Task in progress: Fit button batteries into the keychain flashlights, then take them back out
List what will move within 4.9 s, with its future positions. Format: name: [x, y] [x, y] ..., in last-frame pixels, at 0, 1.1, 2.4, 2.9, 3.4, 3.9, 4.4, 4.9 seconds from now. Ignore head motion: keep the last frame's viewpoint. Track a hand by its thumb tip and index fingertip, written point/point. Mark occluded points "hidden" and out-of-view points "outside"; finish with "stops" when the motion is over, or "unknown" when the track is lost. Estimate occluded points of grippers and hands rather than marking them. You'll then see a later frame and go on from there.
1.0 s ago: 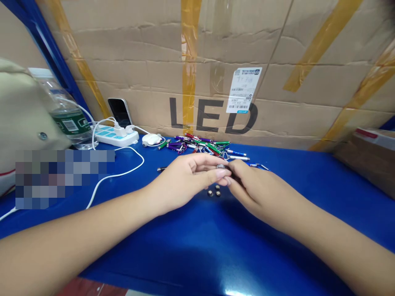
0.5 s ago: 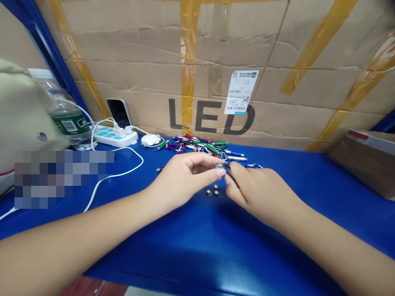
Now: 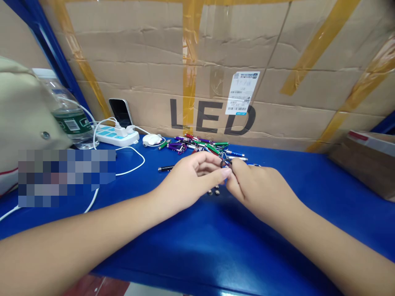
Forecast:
blue keychain flashlight: hidden hidden [207, 160] [208, 152] [212, 161] [214, 170] [211, 170] [225, 182]
small metal end cap: [223, 166] [220, 163] [197, 179] stops
small metal end cap: hidden hidden hidden hidden hidden [225, 165] [223, 165] [230, 182]
blue carabiner clip: hidden hidden hidden [230, 160] [239, 155] [233, 165] [232, 165] [240, 150]
left hand: [231, 173]/[225, 169] [232, 170]/[224, 177] [206, 168]/[207, 161] [204, 148]/[210, 145] [217, 163]/[219, 153] [224, 169]/[226, 174] [224, 170]/[223, 181] [229, 186]/[229, 183]
right hand: [228, 174]/[234, 176] [222, 168]/[224, 178] [250, 180]/[267, 192] [225, 165]/[228, 155] [233, 157]/[238, 177] [228, 172]/[232, 176] [228, 172]/[234, 181] [238, 157]/[243, 173]

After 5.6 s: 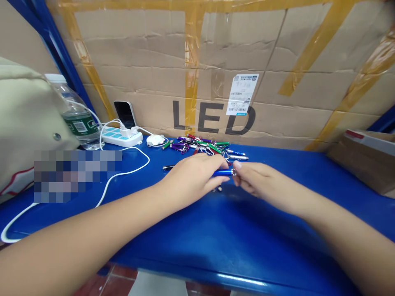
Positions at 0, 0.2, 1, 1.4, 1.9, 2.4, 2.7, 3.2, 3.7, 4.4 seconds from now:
blue keychain flashlight: [221, 173] [221, 169] [214, 165] [215, 169] [203, 174] [181, 163] [177, 167] hidden hidden hidden
blue keychain flashlight: [201, 158] [201, 158] [201, 158] [201, 158] [201, 158] [201, 158] [201, 158] [203, 156] [219, 154] [219, 165]
small metal end cap: [233, 172] [232, 169] [227, 165] [227, 168] [223, 175] [227, 176] [214, 174] [215, 173] [215, 173] hidden
small metal end cap: hidden hidden hidden hidden hidden hidden hidden hidden [230, 152] [229, 163]
left hand: [226, 178]/[224, 171] [227, 175]/[226, 172] [224, 168]/[220, 171] [223, 159]/[218, 175] [210, 181]/[211, 179] [186, 165]/[185, 166] [180, 167]/[176, 169] [202, 158]/[197, 158] [213, 156]/[217, 153] [217, 170]/[223, 164]
right hand: [233, 160]/[241, 184] [228, 161]/[238, 183] [224, 159]/[233, 180] [225, 164]/[234, 176] [223, 171]/[232, 182] [228, 174]/[229, 178] [215, 173]/[213, 176] [226, 160]/[217, 156] [231, 155]/[229, 162] [232, 157]/[230, 155]

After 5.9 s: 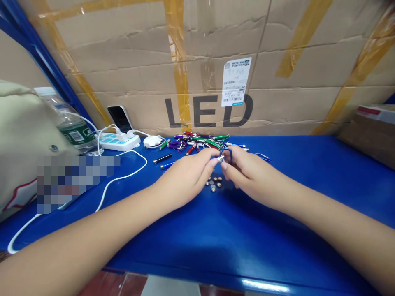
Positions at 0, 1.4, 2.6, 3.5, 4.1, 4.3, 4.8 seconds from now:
blue keychain flashlight: [214, 160] [217, 162] [219, 169] [212, 166] [206, 162] [208, 162] [204, 167]
small metal end cap: [221, 159] [225, 158] [228, 168] [219, 165] [216, 161] [217, 163] [223, 163]
left hand: [217, 160]/[221, 156] [222, 168]/[217, 164] [223, 172]/[223, 165] [217, 165]/[216, 172] [218, 164]/[212, 170] [214, 166]/[213, 164] [216, 165]/[211, 175]
right hand: [221, 163]/[226, 168] [230, 154]/[238, 167] [221, 156]/[237, 179] [215, 159]/[226, 174] [218, 157]/[225, 167] [216, 157]/[225, 170] [223, 158]/[234, 169]

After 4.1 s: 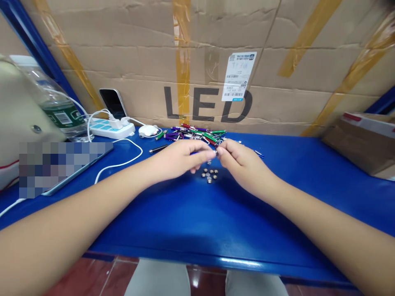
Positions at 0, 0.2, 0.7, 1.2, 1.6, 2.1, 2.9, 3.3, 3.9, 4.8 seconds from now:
blue keychain flashlight: [207, 153] [207, 153] [204, 158] [198, 163] [198, 163] [177, 145] hidden hidden hidden hidden
red keychain flashlight: hidden hidden hidden hidden [188, 126] [188, 126] [188, 126] [197, 126] [217, 143] [212, 143]
small metal end cap: [217, 153] [217, 154] [222, 155] [226, 165] [226, 171] [226, 166] [229, 168] stops
small metal end cap: hidden hidden hidden hidden hidden hidden hidden [207, 126] [232, 144] [224, 140]
red carabiner clip: hidden hidden hidden hidden hidden hidden hidden hidden [237, 146] [228, 139]
left hand: [218, 156]/[211, 162] [213, 158]/[211, 156] [215, 157]/[209, 167] [208, 166]/[207, 169] [205, 169]/[205, 167] [181, 148]/[179, 147] [192, 143]/[191, 132] [191, 131]/[192, 125] [208, 144]/[213, 137] [205, 141]/[206, 155]
right hand: [217, 149]/[224, 160] [216, 149]/[223, 163] [222, 151]/[232, 162] [226, 162]/[236, 171] [225, 169]/[237, 179] [227, 167]/[233, 174] [232, 165]/[229, 165] [224, 155]/[220, 143] [227, 146]/[221, 145] [228, 144]/[224, 143]

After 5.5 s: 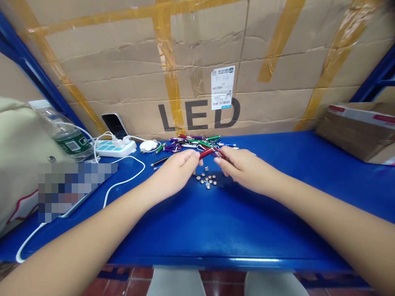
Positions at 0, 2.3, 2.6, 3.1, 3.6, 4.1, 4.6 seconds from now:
red keychain flashlight: [206, 153] [208, 161] [208, 165] [211, 163] [209, 165] [210, 164] [200, 169]
small metal end cap: [215, 149] [214, 158] [221, 163] [220, 163] [218, 161] [214, 164] [211, 166]
red carabiner clip: [220, 154] [247, 171] hidden hidden hidden hidden hidden
left hand: [200, 151]/[200, 166] [206, 158]/[194, 175] [211, 166]/[202, 174] [211, 168]/[204, 164] [210, 157]/[197, 180] [215, 163]/[204, 180] [214, 170]/[209, 172]
right hand: [216, 158]/[224, 166] [240, 156]/[245, 160] [222, 148]/[229, 169] [217, 156]/[234, 174] [215, 156]/[225, 167] [213, 157]/[221, 167] [210, 162]/[219, 171]

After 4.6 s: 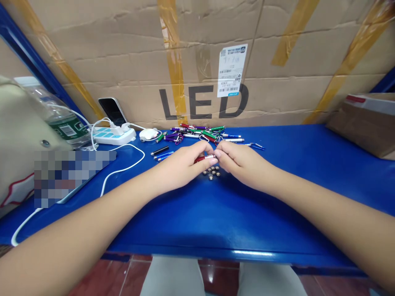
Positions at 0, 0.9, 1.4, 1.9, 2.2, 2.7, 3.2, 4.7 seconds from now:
red keychain flashlight: [203, 159] [200, 168] [195, 169] [185, 152] [168, 151] [162, 153] [159, 157] [159, 157]
green keychain flashlight: [161, 136] [161, 136] [161, 136] hidden hidden hidden [161, 136] [209, 153]
small metal end cap: [215, 155] [224, 161] [226, 169] [224, 169] [225, 168] [224, 169] [222, 169] hidden
left hand: [218, 160]/[212, 162] [204, 169]/[203, 172] [202, 173]/[200, 170] [188, 154]/[186, 155] [174, 149]/[171, 152] [170, 152]/[167, 155] [160, 137]/[162, 137] [215, 155]/[215, 154]
right hand: [215, 152]/[223, 162] [224, 162]/[233, 168] [229, 169]/[236, 174] [229, 169]/[235, 174] [232, 167]/[237, 172] [231, 168]/[236, 173] [228, 170]/[231, 173] [217, 157]/[223, 166]

